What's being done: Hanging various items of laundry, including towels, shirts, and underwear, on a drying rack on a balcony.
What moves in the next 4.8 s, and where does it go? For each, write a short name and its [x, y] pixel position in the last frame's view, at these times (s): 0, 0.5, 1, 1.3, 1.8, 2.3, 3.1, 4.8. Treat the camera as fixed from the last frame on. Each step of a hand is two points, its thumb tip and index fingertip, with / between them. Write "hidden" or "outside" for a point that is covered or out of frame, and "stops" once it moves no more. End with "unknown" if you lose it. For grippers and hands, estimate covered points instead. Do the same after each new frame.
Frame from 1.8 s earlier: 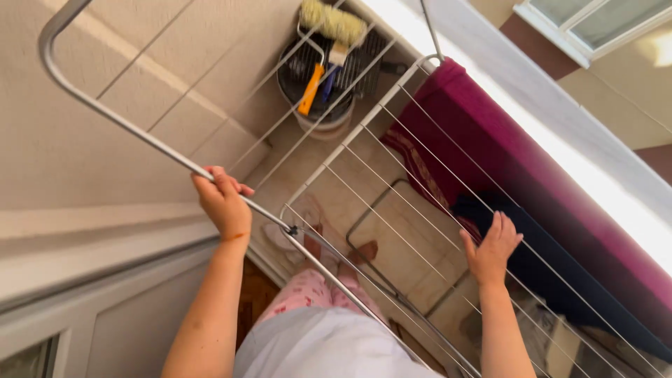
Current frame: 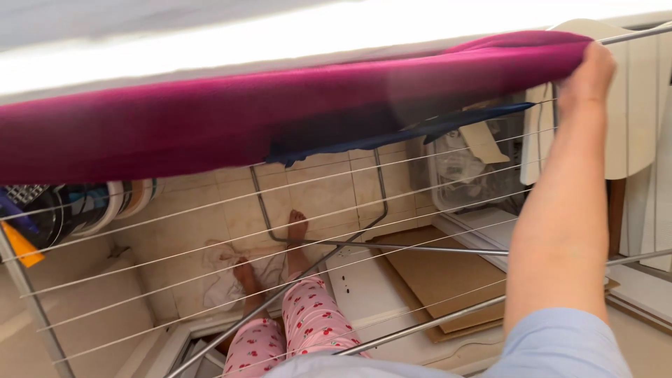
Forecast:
magenta towel: [273, 116] [249, 125] [274, 119] [261, 125] [261, 125] [261, 125] [261, 125] [271, 113]
right hand: [587, 44]/[575, 42] [571, 46]/[570, 48] [546, 57]/[561, 52] [474, 113]/[508, 95] [450, 160]/[498, 139] outside outside [524, 64]/[531, 66]

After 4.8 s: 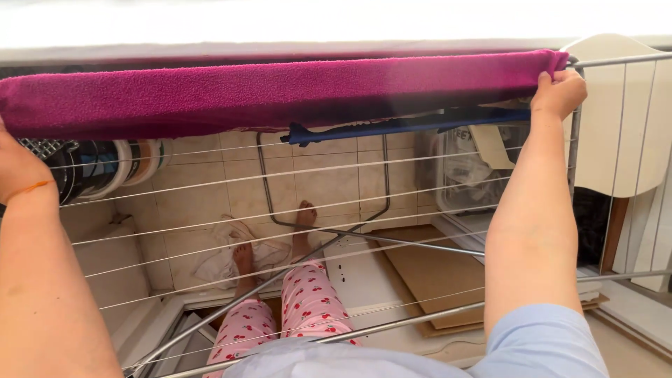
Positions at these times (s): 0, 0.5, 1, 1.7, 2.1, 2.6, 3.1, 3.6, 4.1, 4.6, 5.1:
magenta towel: [284, 94] [295, 72] [296, 85] [231, 35] stops
right hand: [545, 73]/[552, 76] [611, 6]/[602, 15] [528, 58]/[550, 39] [407, 202]/[445, 177] outside outside outside outside outside outside outside

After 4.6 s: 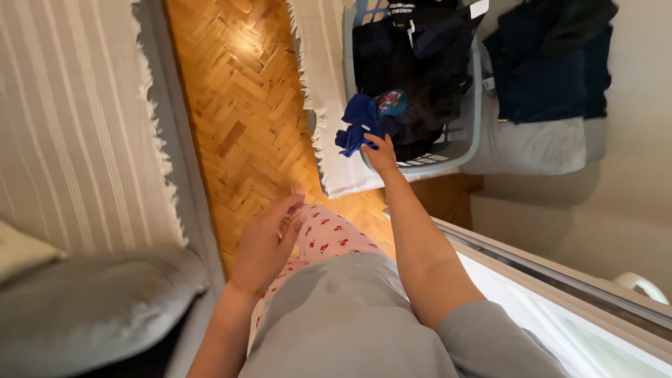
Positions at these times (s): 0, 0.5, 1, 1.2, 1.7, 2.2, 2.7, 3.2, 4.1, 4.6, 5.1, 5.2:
royal blue underwear: [359, 124] [361, 87] outside outside outside [481, 19] outside [558, 37] stops
dark navy boxer briefs: [436, 37] [436, 37] [436, 37] [436, 37] [436, 37] [436, 37] [436, 37] [436, 37] [462, 8] outside outside outside
left hand: [301, 219]/[299, 198] [318, 76]/[322, 39] outside outside outside outside outside [481, 4]/[492, 5] outside outside outside outside
right hand: [362, 147]/[366, 135] [384, 81]/[385, 77] [397, 39]/[410, 32] [415, 42]/[434, 33] outside [539, 93]/[531, 97] outside [491, 127]/[509, 121] [433, 37]/[459, 31] outside outside outside

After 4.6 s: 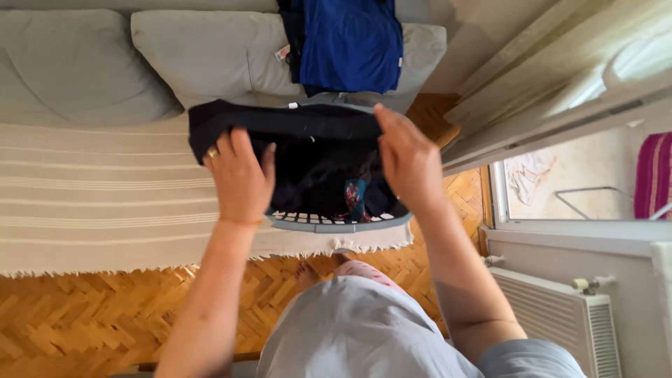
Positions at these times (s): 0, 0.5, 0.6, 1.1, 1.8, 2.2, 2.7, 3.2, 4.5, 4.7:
dark navy boxer briefs: [299, 136] [323, 175] [326, 178] [329, 186] [314, 236] [334, 173] [340, 88] [344, 30] stops
black boxer shorts with white lettering: [289, 154] [289, 154] [289, 154] [289, 154] [289, 154] [289, 154] [289, 154] [289, 154] [305, 172] [328, 181]
left hand: [275, 146]/[248, 122] [220, 186]/[230, 185] [221, 190]/[222, 192] [257, 195]/[258, 185] [243, 244]/[217, 239] [240, 175]/[234, 176] outside [286, 103]/[300, 74] [292, 237]/[295, 216] [287, 194]/[286, 187]
right hand: [384, 135]/[376, 110] [445, 150]/[419, 149] [451, 147]/[430, 139] [414, 158]/[404, 125] [392, 208]/[400, 198] [425, 157]/[426, 135] outside [406, 106]/[399, 80] [322, 138]/[329, 109] [334, 128]/[333, 93]

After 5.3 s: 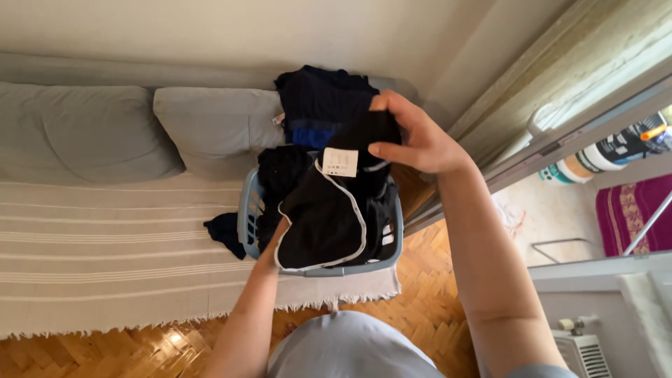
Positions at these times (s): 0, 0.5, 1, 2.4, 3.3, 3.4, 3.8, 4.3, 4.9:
black boxer shorts with white lettering: [331, 200] [308, 183] [308, 213] [288, 219] [321, 229] [324, 237] [327, 223] [478, 253] [642, 255]
left hand: [300, 209]/[292, 191] [225, 218]/[205, 204] [220, 215]/[209, 204] [204, 199]/[187, 190] [192, 227]/[204, 213] [186, 242]/[198, 231] [209, 250]/[212, 209] [385, 208]/[379, 203] [585, 194]/[578, 186]
right hand: [374, 153]/[375, 124] [420, 155]/[412, 130] [396, 175]/[391, 163] [377, 201]/[377, 192] [413, 183]/[401, 179] [419, 180]/[404, 172] [458, 216]/[448, 190] [603, 294]/[611, 287] outside

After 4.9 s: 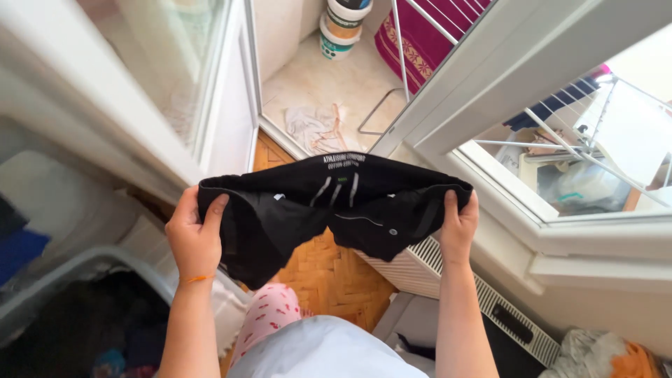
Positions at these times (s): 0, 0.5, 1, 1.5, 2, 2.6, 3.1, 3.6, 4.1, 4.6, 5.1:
black boxer shorts with white lettering: [331, 205] [323, 37] outside outside outside outside [449, 14] outside outside [460, 22] [445, 38]
left hand: [223, 194]/[213, 185] [254, 1]/outside outside outside outside outside outside outside outside outside outside/[411, 2]
right hand: [449, 191]/[449, 186] [403, 74]/[406, 75] outside outside outside [561, 0]/[570, 6] [489, 17]/[486, 40] outside outside/[562, 2] [485, 49]/[483, 73] [475, 72]/[481, 86]

